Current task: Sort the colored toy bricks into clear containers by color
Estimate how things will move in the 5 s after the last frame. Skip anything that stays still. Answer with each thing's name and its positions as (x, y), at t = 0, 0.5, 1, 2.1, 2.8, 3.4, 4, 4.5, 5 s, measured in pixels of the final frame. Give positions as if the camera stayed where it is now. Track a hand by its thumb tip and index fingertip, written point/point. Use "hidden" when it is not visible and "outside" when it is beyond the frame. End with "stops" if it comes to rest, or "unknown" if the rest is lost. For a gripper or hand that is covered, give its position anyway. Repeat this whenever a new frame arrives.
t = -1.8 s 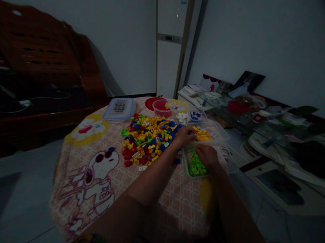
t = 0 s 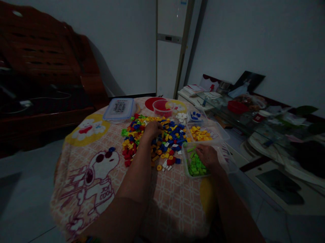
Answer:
small yellow toy brick: (161, 128) (164, 120) hidden hidden hidden hidden hidden hidden hidden
small yellow toy brick: hidden hidden hidden hidden (161, 130) (190, 131) hidden hidden hidden
small yellow toy brick: hidden hidden hidden hidden hidden hidden hidden (160, 133) (165, 125)
left hand: (159, 133)/(162, 130) (161, 122)/(162, 121) (193, 133)/(195, 129) (157, 134)/(159, 131) (160, 131)/(160, 129) (188, 132)/(190, 130) (173, 129)/(175, 126) (154, 138)/(160, 135) (165, 126)/(164, 130)

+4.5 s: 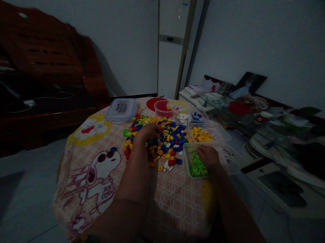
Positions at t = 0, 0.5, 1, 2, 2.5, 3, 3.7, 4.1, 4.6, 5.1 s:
small yellow toy brick: (161, 134) (167, 125) hidden hidden hidden hidden hidden hidden hidden hidden
small yellow toy brick: hidden hidden hidden hidden (159, 132) (168, 123) hidden hidden hidden hidden
small yellow toy brick: hidden hidden hidden hidden hidden hidden hidden hidden (165, 132) (176, 126)
left hand: (156, 138)/(161, 136) (166, 127)/(166, 131) (194, 135)/(197, 128) (156, 134)/(159, 130) (156, 133)/(159, 130) (165, 127)/(167, 128) (192, 133)/(195, 128) (164, 128)/(165, 127) (164, 134)/(166, 133) (174, 128)/(176, 128)

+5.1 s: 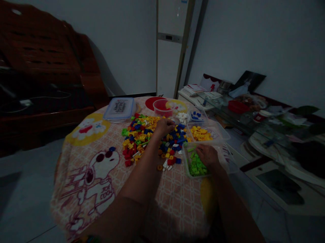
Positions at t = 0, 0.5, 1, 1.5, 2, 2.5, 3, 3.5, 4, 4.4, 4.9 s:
small yellow toy brick: hidden hidden hidden (169, 136) (171, 126) hidden hidden hidden hidden hidden hidden
small yellow toy brick: hidden hidden hidden hidden hidden hidden hidden hidden hidden (169, 136) (170, 126)
left hand: (173, 128)/(175, 127) (185, 132)/(190, 128) (167, 134)/(170, 132) (167, 139)/(170, 138) (171, 129)/(171, 131) (193, 133)/(196, 130) (170, 126)/(172, 124) (167, 137)/(169, 136) (166, 138)/(169, 137) (166, 139)/(170, 138) (170, 130)/(171, 129)

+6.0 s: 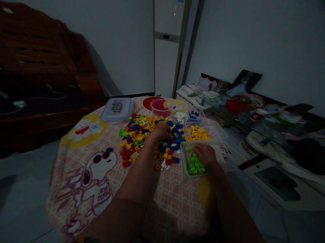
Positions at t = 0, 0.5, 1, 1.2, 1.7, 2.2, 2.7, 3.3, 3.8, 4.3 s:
small yellow toy brick: hidden (172, 125) (197, 130) hidden hidden hidden hidden hidden hidden hidden
small yellow toy brick: hidden hidden hidden hidden (182, 136) (175, 124) hidden hidden hidden hidden
small yellow toy brick: hidden hidden hidden hidden hidden hidden hidden hidden (182, 136) (194, 133)
left hand: (171, 138)/(171, 137) (172, 130)/(172, 132) (194, 135)/(199, 127) (185, 132)/(189, 127) (181, 137)/(182, 137) (172, 129)/(175, 126) (188, 131)/(191, 128) (182, 139)/(188, 142) (177, 135)/(184, 136) (190, 136)/(196, 134)

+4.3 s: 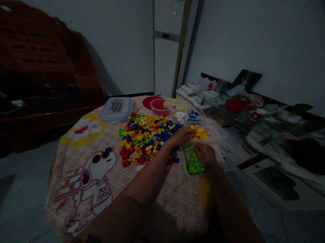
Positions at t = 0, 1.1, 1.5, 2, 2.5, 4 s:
small yellow toy brick: hidden hidden hidden hidden (173, 134) (217, 136)
left hand: (190, 136)/(196, 134) (166, 135)/(174, 131) (167, 136)/(174, 134) (167, 137)/(173, 136) (172, 134)/(174, 134) (171, 137)/(175, 136)

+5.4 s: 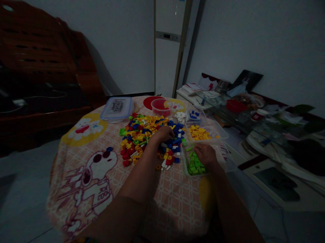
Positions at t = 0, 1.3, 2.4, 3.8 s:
left hand: (170, 139)/(174, 139) (186, 132)/(192, 127) (180, 131)/(182, 129) (174, 139)/(176, 138)
right hand: (195, 148)/(195, 151) (195, 148)/(194, 151) (197, 146)/(195, 148) (206, 143)/(205, 140)

